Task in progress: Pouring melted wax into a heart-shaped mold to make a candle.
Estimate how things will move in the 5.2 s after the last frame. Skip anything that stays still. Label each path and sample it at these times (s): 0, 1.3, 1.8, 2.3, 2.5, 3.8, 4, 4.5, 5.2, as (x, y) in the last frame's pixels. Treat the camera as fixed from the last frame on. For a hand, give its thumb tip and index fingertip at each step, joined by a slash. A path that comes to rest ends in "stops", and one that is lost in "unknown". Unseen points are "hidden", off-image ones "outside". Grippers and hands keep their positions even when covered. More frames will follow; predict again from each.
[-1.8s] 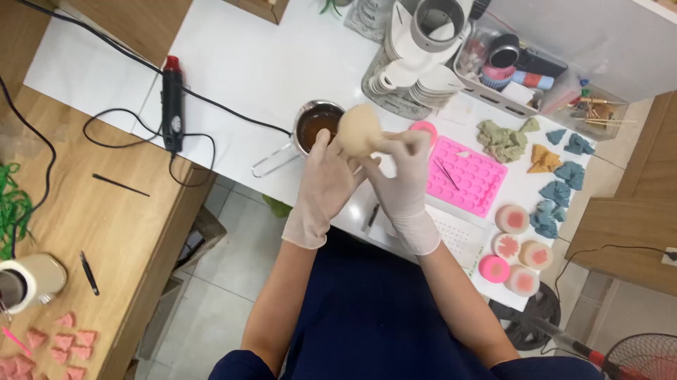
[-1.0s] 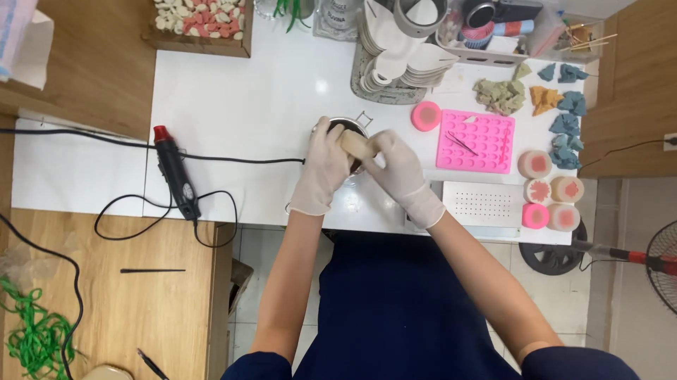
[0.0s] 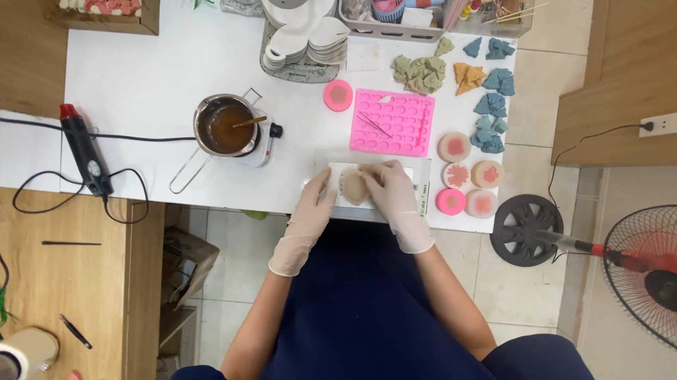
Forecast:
metal tweezers: (374, 126) (365, 117) (368, 119) (395, 110) (397, 107) (434, 117) (431, 125) stops
left hand: (333, 190)/(327, 167) (280, 174)/(277, 159) (297, 165)/(295, 150) (268, 158)/(271, 144) (226, 157)/(228, 142) (215, 181)/(208, 168) (224, 179)/(219, 165) (294, 169)/(293, 155) (210, 144)/(196, 131)
right hand: (366, 175)/(364, 167) (375, 136)/(381, 116) (378, 132)/(378, 121) (406, 120)/(402, 116) (409, 120)/(407, 114) (427, 128)/(430, 130) (448, 120)/(455, 125) (384, 112)/(380, 99) (454, 122)/(463, 121)

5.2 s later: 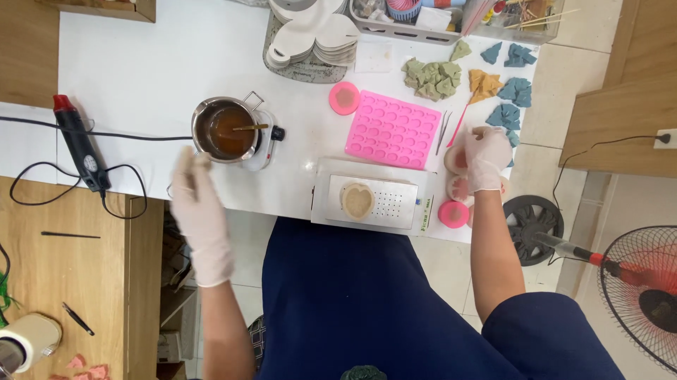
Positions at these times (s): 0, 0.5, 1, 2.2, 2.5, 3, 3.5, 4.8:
steel melting pot with wire handle: (225, 130) (228, 124) (235, 127) (310, 163) (329, 169) (345, 181) (357, 183) (351, 173)
long gold spoon: (250, 128) (250, 128) (250, 128) (333, 177) (374, 201) (379, 220) (383, 218) (391, 242)
left hand: (211, 163)/(198, 146) (176, 146)/(192, 155) (206, 161)/(239, 180) (275, 221)/(300, 249) (292, 227)/(311, 256) (298, 220)/(302, 254) (307, 216)/(304, 246) (303, 202)/(299, 234)
right hand: (466, 132)/(476, 131) (486, 126)/(491, 129) (378, 137)/(382, 120) (366, 167)/(352, 160) (414, 197)/(402, 192) (414, 228)/(403, 219) (426, 234)/(411, 225) (419, 263)/(412, 253)

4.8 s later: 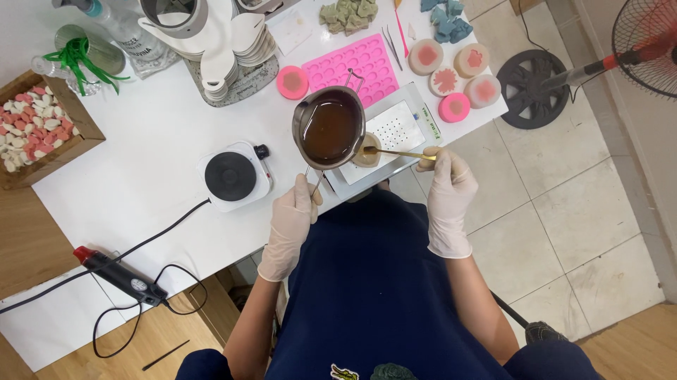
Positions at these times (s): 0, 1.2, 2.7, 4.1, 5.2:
long gold spoon: (400, 153) (378, 145) (393, 161) (397, 153) (389, 146)
right hand: (441, 153)/(429, 152) (425, 139)/(409, 140) (428, 165)/(420, 162) (443, 146)/(425, 148) (432, 149)/(419, 146)

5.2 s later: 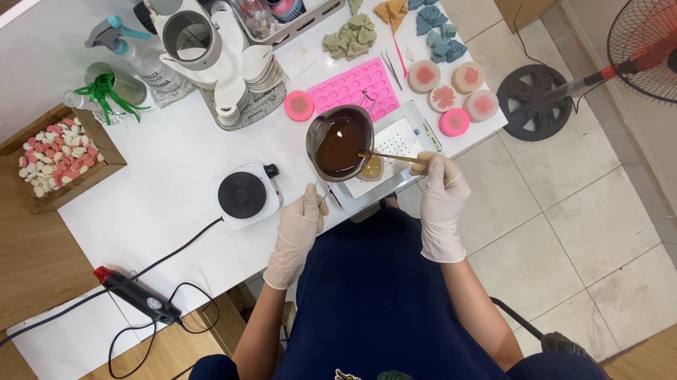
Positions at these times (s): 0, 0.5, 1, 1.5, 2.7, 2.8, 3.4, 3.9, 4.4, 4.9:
long gold spoon: (394, 157) (380, 156) (398, 164) (402, 170) (380, 153) (382, 153) (402, 167) (399, 169) (396, 160) (379, 155)
right hand: (434, 159)/(422, 156) (423, 147)/(408, 150) (443, 157)/(426, 161) (436, 172)/(427, 170) (422, 144)/(407, 147) (425, 144)/(410, 148) (447, 160)/(431, 163) (435, 173)/(426, 172) (436, 163)/(425, 160) (421, 149)/(406, 152)

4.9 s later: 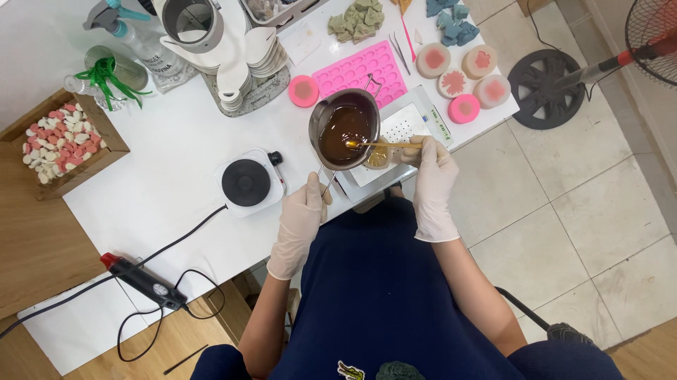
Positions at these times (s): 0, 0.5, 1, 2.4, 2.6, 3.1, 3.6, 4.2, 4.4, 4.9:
long gold spoon: (385, 145) (406, 152) (408, 163) (394, 144) (403, 147) (408, 159) (412, 150) (385, 143) (388, 143) (406, 152)
right hand: (429, 138)/(413, 142) (452, 149)/(435, 150) (443, 168)/(436, 168) (440, 136)/(422, 141) (450, 140)/(432, 143) (444, 161)/(434, 161) (455, 149)/(440, 149) (428, 136)/(412, 139) (432, 136)/(415, 140) (453, 146)/(435, 149)

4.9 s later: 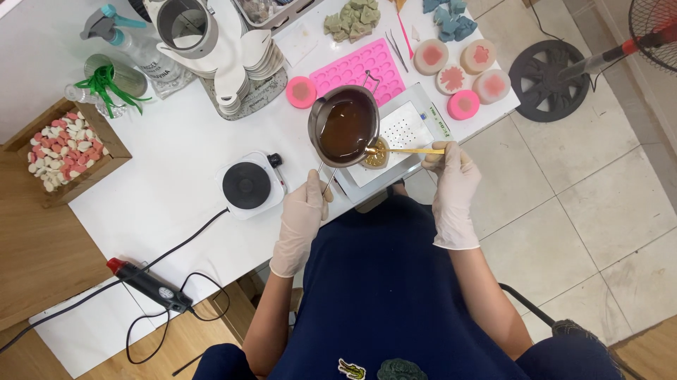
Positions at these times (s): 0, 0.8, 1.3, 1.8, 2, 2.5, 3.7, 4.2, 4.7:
long gold spoon: (406, 150) (398, 164) (383, 141) (385, 141) (399, 143) (404, 153) (391, 144) (385, 143) (413, 154)
right hand: (454, 144)/(436, 146) (430, 173)/(425, 171) (419, 138)/(407, 139) (432, 131)/(414, 135) (446, 136)/(428, 139) (443, 148)/(427, 149) (432, 140)/(417, 140) (428, 136)/(413, 140) (457, 148)/(439, 151)

